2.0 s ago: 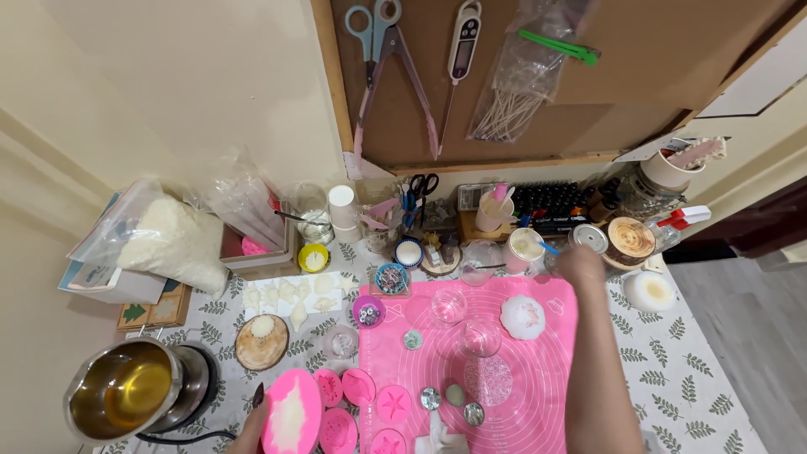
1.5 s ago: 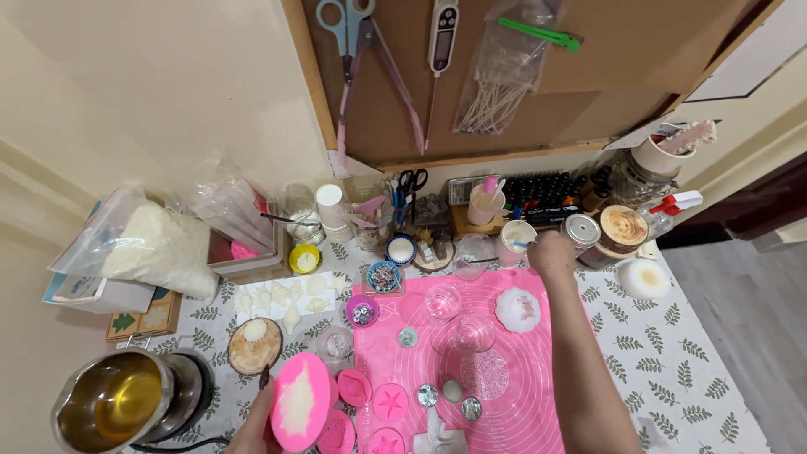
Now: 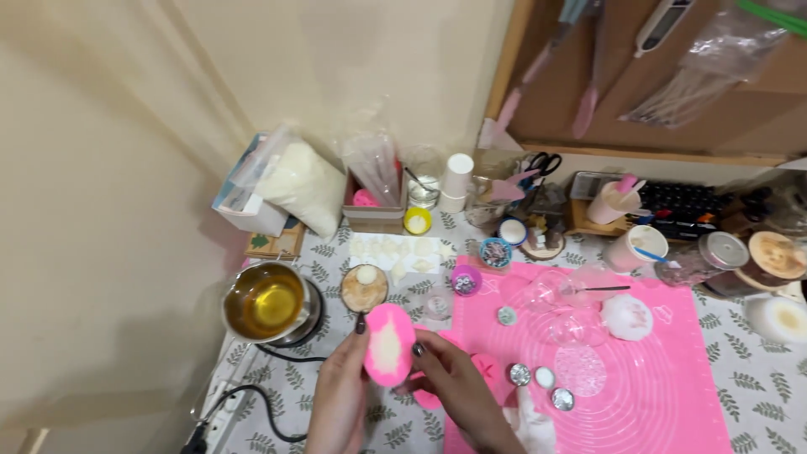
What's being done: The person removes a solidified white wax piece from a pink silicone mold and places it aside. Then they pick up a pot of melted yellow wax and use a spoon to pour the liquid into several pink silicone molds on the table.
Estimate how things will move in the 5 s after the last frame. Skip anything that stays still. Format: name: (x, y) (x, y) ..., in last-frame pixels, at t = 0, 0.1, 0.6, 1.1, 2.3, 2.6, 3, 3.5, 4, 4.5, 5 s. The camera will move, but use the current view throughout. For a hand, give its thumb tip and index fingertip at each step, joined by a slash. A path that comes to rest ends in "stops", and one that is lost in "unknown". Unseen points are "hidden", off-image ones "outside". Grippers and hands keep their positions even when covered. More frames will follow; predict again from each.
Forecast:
large oval pink silicone mold: (388, 344) (376, 350) (305, 339) (302, 333) (290, 338) (294, 340) (308, 339) (321, 342) (320, 358) (368, 332) (305, 326)
white wax seashell: (386, 346) (373, 353) (303, 340) (299, 334) (289, 338) (294, 340) (307, 339) (321, 343) (320, 361) (370, 334) (307, 326)
left hand: (362, 333)/(383, 324) (352, 341)/(366, 326) (276, 336)/(297, 333) (266, 334)/(285, 326) (257, 328)/(282, 322) (273, 360)/(275, 303) (286, 358)/(296, 325) (291, 363)/(300, 329) (289, 331)/(310, 321) (232, 323)/(234, 294) (264, 323)/(294, 323)
right hand: (415, 356)/(399, 334) (398, 351)/(382, 343) (326, 343)/(312, 336) (327, 335)/(314, 330) (306, 365)/(297, 352) (314, 352)/(300, 339) (328, 362)/(314, 354) (344, 359)/(325, 358) (342, 362)/(327, 360) (398, 335)/(381, 329) (321, 350)/(323, 317)

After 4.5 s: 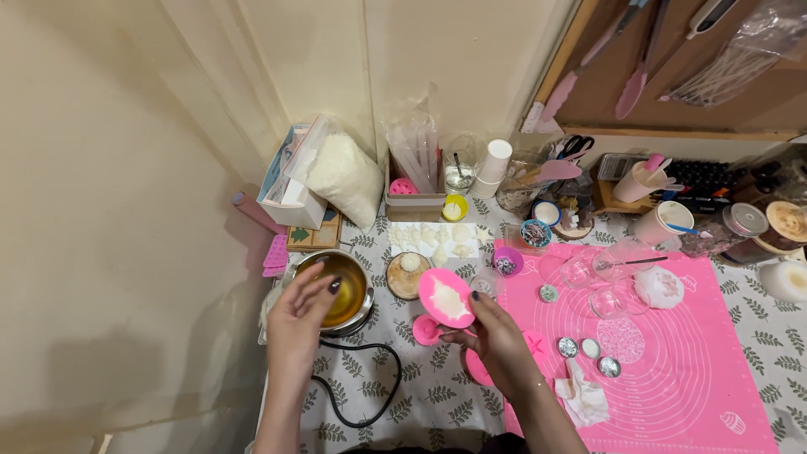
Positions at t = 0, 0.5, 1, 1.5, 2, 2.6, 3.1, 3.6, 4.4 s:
large oval pink silicone mold: (446, 298) (395, 291) (389, 308) (389, 311) (397, 306) (395, 312) (402, 314) (402, 313) (404, 321)
white wax seashell: (448, 299) (396, 291) (390, 305) (392, 308) (398, 302) (397, 308) (404, 310) (400, 307) (406, 319)
left hand: (327, 290)/(319, 265) (360, 288)/(382, 289) (365, 290)/(383, 297) (363, 289)/(387, 297) (373, 297)/(388, 297) (369, 298)/(389, 305) (376, 299)/(395, 308) (377, 299)/(399, 298) (388, 303)/(401, 307)
right hand: (478, 298)/(457, 295) (415, 310)/(406, 284) (409, 316)/(397, 297) (410, 318)/(397, 301) (411, 318)/(399, 289) (412, 331)/(401, 309) (417, 329)/(399, 314) (426, 319)/(402, 315) (433, 314)/(414, 306)

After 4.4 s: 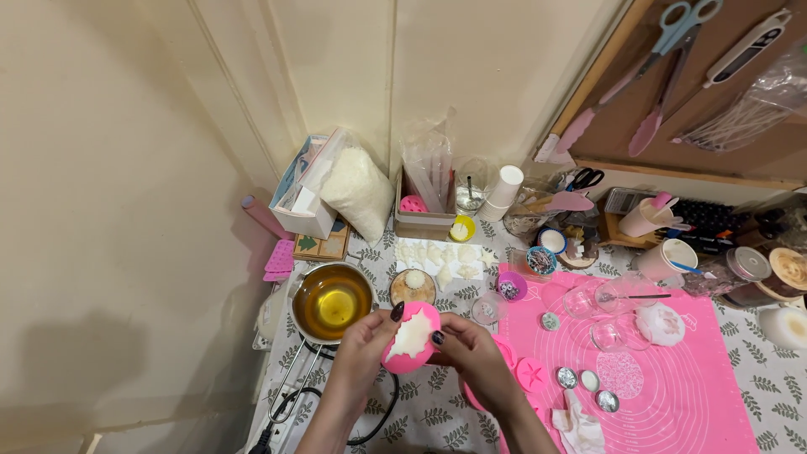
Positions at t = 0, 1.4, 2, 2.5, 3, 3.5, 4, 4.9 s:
large oval pink silicone mold: (410, 337) (410, 342) (410, 344) (414, 348) (414, 364) (401, 362) (390, 380) (392, 390)
white wax seashell: (411, 335) (408, 338) (408, 341) (410, 344) (416, 357) (429, 306) (435, 295) (441, 296)
left hand: (394, 318)/(407, 323) (400, 317)/(407, 326) (401, 313)/(416, 322) (408, 318)/(420, 329) (415, 336)/(418, 350) (392, 335)/(401, 345) (380, 352)/(388, 370) (385, 355)/(392, 374)
right hand: (440, 332)/(420, 323) (442, 335)/(427, 337) (446, 336)/(424, 330) (442, 342)/(429, 336) (443, 362)/(428, 323) (454, 310)/(436, 306) (461, 310)/(441, 285) (495, 276)/(444, 279)

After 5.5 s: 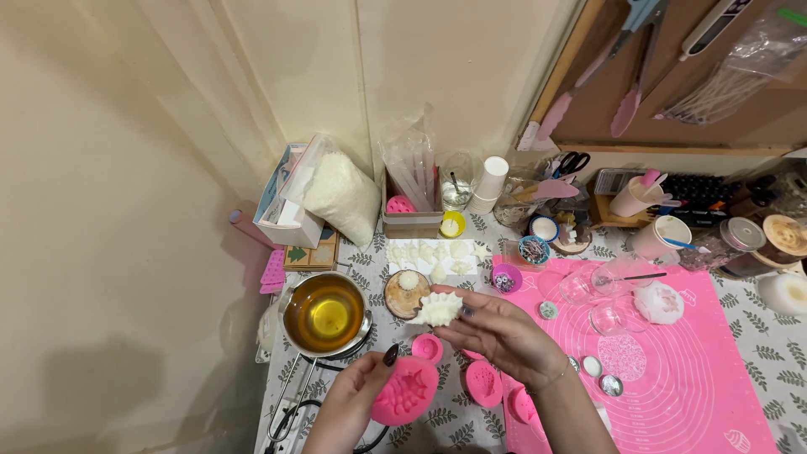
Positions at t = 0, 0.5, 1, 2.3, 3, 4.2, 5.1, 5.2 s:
large oval pink silicone mold: (403, 391) (375, 387) (366, 375) (558, 348) (538, 380) (424, 384) (715, 324) (724, 322)
white wax seashell: (438, 309) (411, 258) hidden (368, 255) stops
pink starfish mold: (535, 359) (535, 359) (535, 359) (535, 359) hidden (625, 359) (789, 328) (792, 326)
left hand: (389, 363)/(400, 367) (352, 364)/(365, 361) (342, 361)/(351, 354) (452, 366)/(448, 367) (510, 371)/(526, 379) (415, 381)/(425, 380) (709, 324)/(703, 322) (717, 323)/(706, 318)
right hand: (474, 301)/(446, 292) (425, 252)/(426, 250) (385, 259)/(386, 258) (578, 366)/(579, 347) (567, 384)/(551, 370) (603, 375)/(632, 345) (770, 343)/(792, 322) (771, 340)/(794, 320)

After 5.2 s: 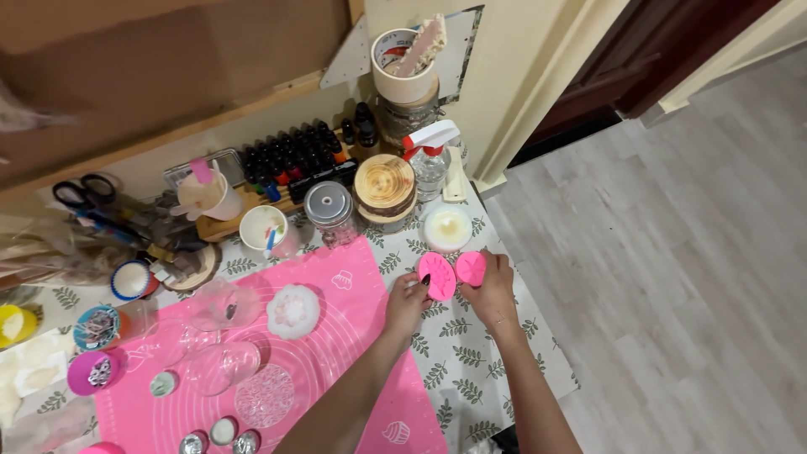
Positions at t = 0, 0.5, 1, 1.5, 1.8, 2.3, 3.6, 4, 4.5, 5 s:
pink starfish mold: hidden hidden hidden hidden outside (492, 301) (485, 305) (515, 293) (494, 295) (494, 295)
medium oval pink shell mold: outside outside outside outside outside (385, 385) (465, 322) stops
small pointed oval pink mold: (102, 449) (102, 449) (102, 449) (102, 449) (102, 449) (102, 449) (102, 449) (102, 449) (102, 449) outside
left hand: (424, 283)/(421, 278) (425, 298)/(417, 282) outside outside outside (406, 410)/(373, 355) (291, 450)/(247, 424) outside outside outside
right hand: (465, 286)/(482, 252) (473, 290)/(487, 259) outside outside outside/(304, 403) (479, 309)/(509, 281) (506, 306)/(507, 289) (536, 286)/(537, 283) outside/(175, 449) outside/(161, 447)

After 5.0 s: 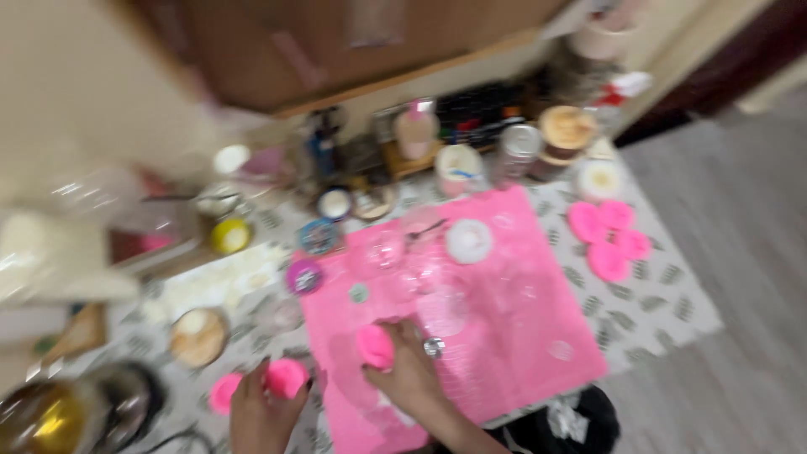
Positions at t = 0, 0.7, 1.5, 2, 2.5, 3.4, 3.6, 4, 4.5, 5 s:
small pink conch mold: (286, 377) (625, 298) (643, 286) (636, 290) stops
small pointed oval pink mold: (376, 346) (645, 273) (646, 272) (654, 273) stops
small round pink mold: (227, 393) (227, 393) (227, 393) (227, 393) (226, 396) (465, 348) (563, 338) (610, 313) (641, 320) (652, 309)
left hand: (306, 383)/(267, 361) (640, 312)/(620, 273) (652, 311)/(622, 268) (324, 399)/(279, 405) (248, 391)/(195, 392) (483, 375)/(447, 305) (575, 364)/(546, 294) (616, 320)/(586, 264) (524, 298)/(498, 262) (391, 336)/(397, 328)
right hand: (367, 371)/(377, 321) (638, 286)/(656, 261) (647, 291)/(647, 262) (468, 337)/(465, 318) (367, 409)/(362, 394) (481, 345)/(463, 327) (579, 336)/(555, 320) (628, 310)/(599, 292) (658, 317)/(653, 316) (670, 310)/(667, 306)

